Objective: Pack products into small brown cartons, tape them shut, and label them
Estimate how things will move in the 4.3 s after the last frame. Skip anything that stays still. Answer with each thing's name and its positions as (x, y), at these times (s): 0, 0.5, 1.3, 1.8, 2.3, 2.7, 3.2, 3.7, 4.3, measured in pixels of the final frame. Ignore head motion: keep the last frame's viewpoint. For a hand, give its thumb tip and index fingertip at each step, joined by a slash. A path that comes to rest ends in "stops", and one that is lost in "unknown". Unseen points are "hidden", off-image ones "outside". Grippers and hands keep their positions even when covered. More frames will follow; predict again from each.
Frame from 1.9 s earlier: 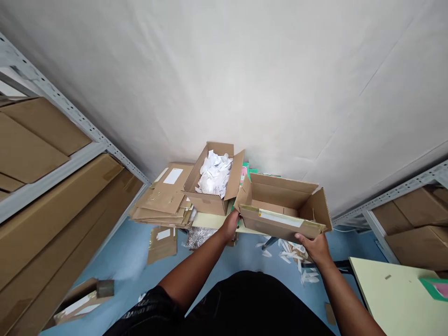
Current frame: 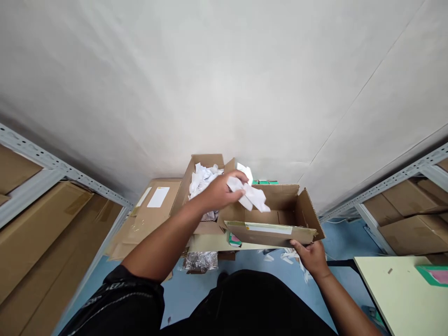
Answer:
small brown carton: (273, 217) (276, 216) (348, 255) outside outside outside outside outside outside
green and white product box: (434, 275) (434, 275) (434, 275) (434, 275) (434, 275) (434, 275) (440, 257) (427, 253) outside
handful of white paper scraps: (249, 194) (260, 218) (319, 238) (417, 300) outside outside stops
left hand: (242, 192)/(245, 181) (257, 202)/(263, 193) (300, 217)/(310, 219) outside/(428, 298) outside (444, 302)/outside outside outside outside
right hand: (292, 239)/(294, 237) (298, 243)/(301, 241) (368, 304)/(369, 297) outside outside outside outside outside outside

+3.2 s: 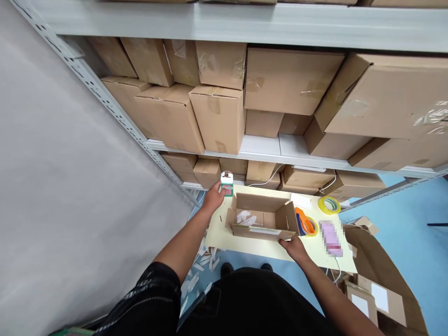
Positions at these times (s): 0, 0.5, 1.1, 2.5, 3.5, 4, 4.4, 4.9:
small brown carton: (262, 217) (260, 216) (261, 218) (261, 218) (246, 217) (205, 276) outside outside
green and white product box: (227, 184) (227, 183) (221, 173) (259, 220) (247, 223) (213, 266) outside outside
handful of white paper scraps: (246, 218) (246, 218) (246, 218) hidden (231, 217) (184, 292) outside outside
left hand: (226, 189)/(223, 183) (234, 182)/(227, 171) (212, 173)/(205, 167) (247, 218)/(248, 213) (222, 233)/(221, 221) outside/(168, 317) outside unknown
right hand: (279, 239)/(279, 238) (284, 242)/(283, 234) (315, 229)/(314, 226) (274, 216)/(277, 217) (276, 218)/(278, 223) (237, 249)/(243, 253) (186, 326)/(197, 330) unknown

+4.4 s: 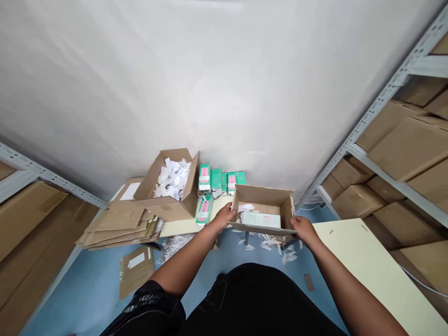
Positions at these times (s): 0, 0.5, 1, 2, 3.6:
small brown carton: (262, 210) (244, 214) (228, 217) (229, 217) (247, 210)
green and white product box: (260, 220) (243, 223) (228, 225) (228, 224) (256, 222)
handful of white paper scraps: (246, 207) (229, 211) (214, 215) (215, 215) hidden
handful of white paper scraps: hidden hidden hidden (165, 184) (238, 206)
left hand: (236, 212)/(238, 205) (177, 187)/(176, 191) (173, 206)/(180, 192) (163, 189)/(167, 182) (221, 198)/(219, 181)

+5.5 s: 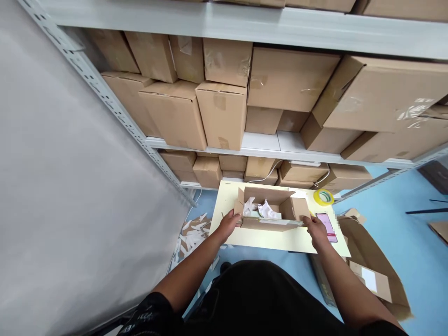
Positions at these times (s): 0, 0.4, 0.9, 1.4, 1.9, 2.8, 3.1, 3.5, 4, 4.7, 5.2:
green and white product box: (256, 214) (261, 213) (266, 212) (266, 212) (266, 212) hidden hidden hidden hidden hidden hidden
orange and blue tape dispenser: (303, 214) (303, 214) (303, 214) (303, 214) (303, 214) (303, 214) (303, 214) (300, 212) (287, 208) (263, 199) (262, 200)
handful of white paper scraps: (262, 209) (265, 206) (270, 202) (270, 202) (270, 202) hidden hidden hidden hidden hidden hidden
left hand: (243, 214)/(243, 211) (245, 211)/(243, 201) (256, 222)/(248, 201) (255, 208)/(245, 196) (253, 221)/(254, 212) (255, 208)/(256, 199) (254, 213)/(256, 203) (255, 213)/(256, 203) (255, 214)/(257, 203) (245, 193)/(250, 197) (249, 193)/(248, 199)

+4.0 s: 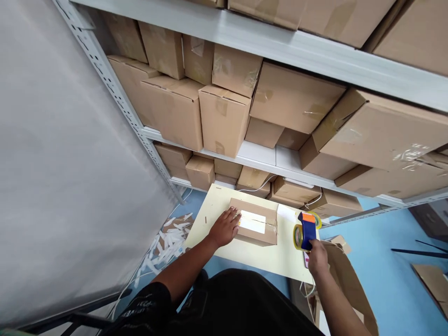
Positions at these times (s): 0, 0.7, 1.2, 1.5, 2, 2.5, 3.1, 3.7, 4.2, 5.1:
orange and blue tape dispenser: (272, 225) (247, 213) (246, 214) (244, 214) (242, 213) (250, 217) (249, 216) (269, 221) (288, 228) (292, 227)
left hand: (237, 227)/(241, 216) (230, 203)/(235, 208) (235, 204)/(232, 211) (234, 203)/(231, 211) (223, 204)/(221, 210) (219, 212)/(219, 218) (231, 225)/(233, 203) (233, 227)/(232, 204) (235, 226)/(233, 204) (298, 266)/(296, 260)

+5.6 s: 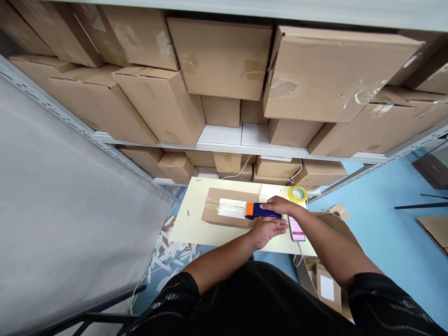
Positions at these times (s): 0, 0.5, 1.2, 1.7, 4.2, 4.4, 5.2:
small brown carton: (231, 209) (231, 209) (231, 209) (231, 209) (226, 216) (228, 214) (219, 214)
orange and blue tape dispenser: (263, 211) (267, 209) (291, 215) (277, 212) (270, 215) stops
left hand: (282, 219)/(283, 221) (236, 211)/(235, 196) (229, 208)/(229, 193) (229, 208)/(229, 193) (210, 204)/(208, 208) (209, 202)/(207, 211) (198, 208)/(203, 206)
right hand: (259, 207)/(270, 211) (264, 206)/(273, 212) (287, 210)/(296, 215) (271, 209)/(281, 213) (247, 203)/(250, 213) unknown

